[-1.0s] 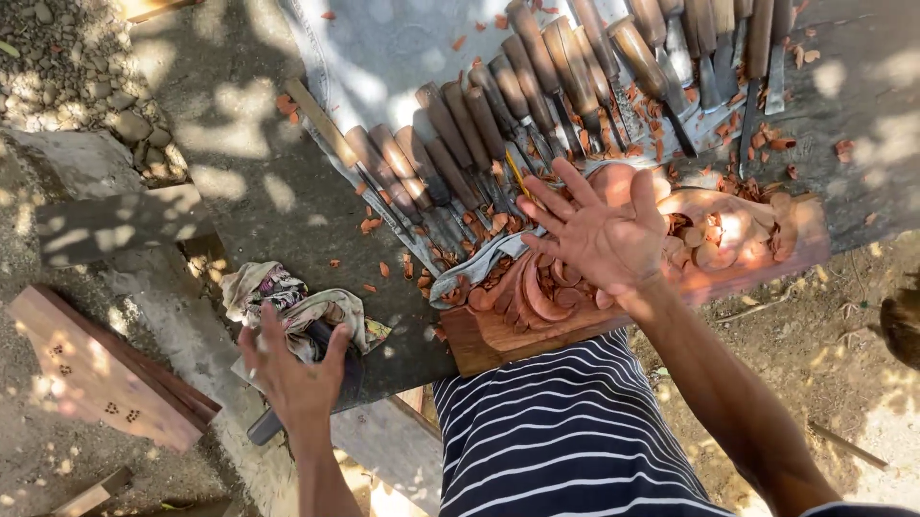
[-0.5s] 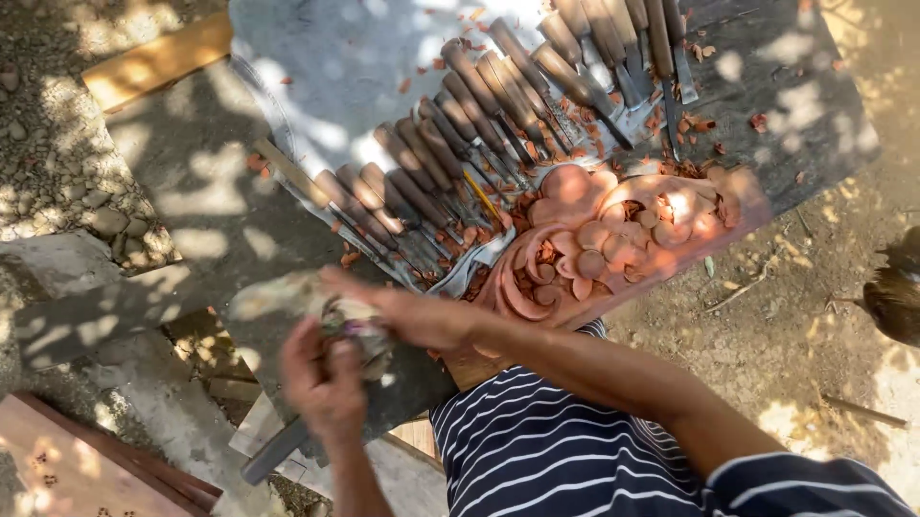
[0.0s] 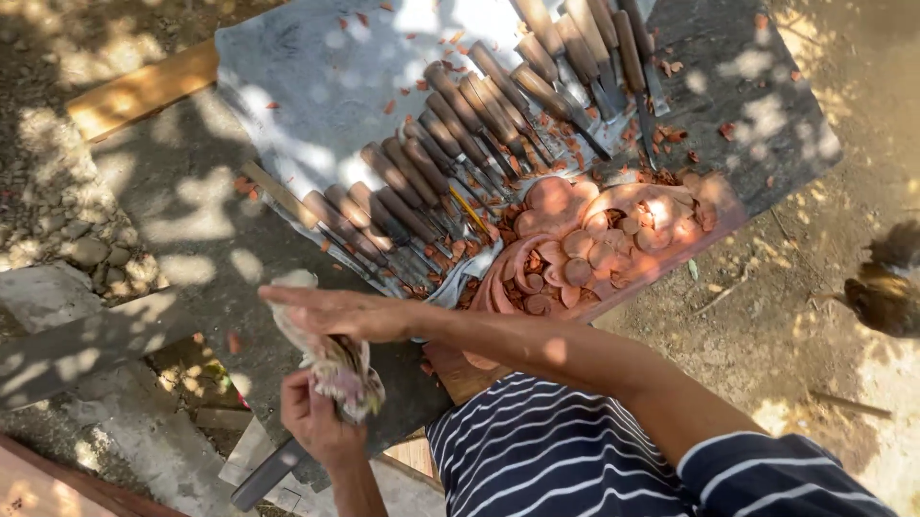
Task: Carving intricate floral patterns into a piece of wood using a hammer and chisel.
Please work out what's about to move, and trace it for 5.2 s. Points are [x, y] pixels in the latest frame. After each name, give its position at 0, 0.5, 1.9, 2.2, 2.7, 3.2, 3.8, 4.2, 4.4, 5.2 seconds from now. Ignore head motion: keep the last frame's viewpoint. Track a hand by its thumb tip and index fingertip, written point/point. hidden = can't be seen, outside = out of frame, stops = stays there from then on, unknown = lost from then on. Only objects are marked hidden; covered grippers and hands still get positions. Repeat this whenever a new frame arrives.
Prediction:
crumpled floral-print rag: [331, 359] [316, 395] [174, 464] [13, 490] [230, 271] [230, 271] [230, 271] [230, 271] hidden hidden
dark claw hammer: [280, 462] [280, 462] [280, 462] [280, 462] [326, 457] [293, 486] [302, 457] outside outside outside
wide wooden-handled chisel: [558, 55] [558, 55] hidden hidden [559, 60] [664, 24] [558, 361] [433, 508] [417, 503] [451, 484]
left hand: [336, 370]/[339, 366] [270, 405]/[291, 357] [87, 458]/[91, 406] outside [322, 446]/[296, 431] [322, 456]/[294, 433] [336, 439]/[312, 429] outside outside outside
right hand: [301, 326]/[265, 295] [264, 400]/[221, 344] [513, 101]/[508, 91] [516, 114]/[510, 108] [543, 65]/[552, 34] [667, 23]/[629, 5] [570, 390]/[564, 361] outside/[427, 512] outside/[430, 495] [475, 513]/[459, 471]

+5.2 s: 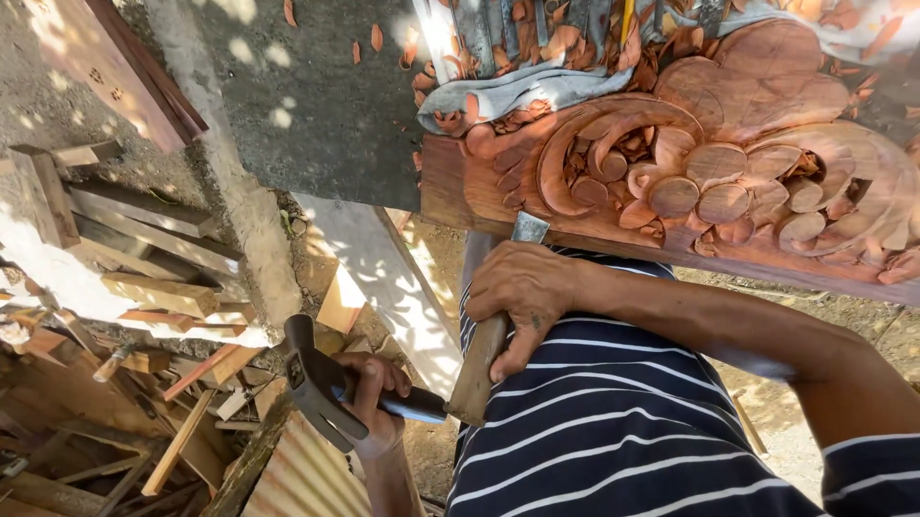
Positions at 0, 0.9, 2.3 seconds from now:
dark claw hammer: [352, 392] [379, 405] [467, 428]
left hand: [372, 364]/[363, 364] [397, 376]/[387, 378] [468, 412]/[467, 408]

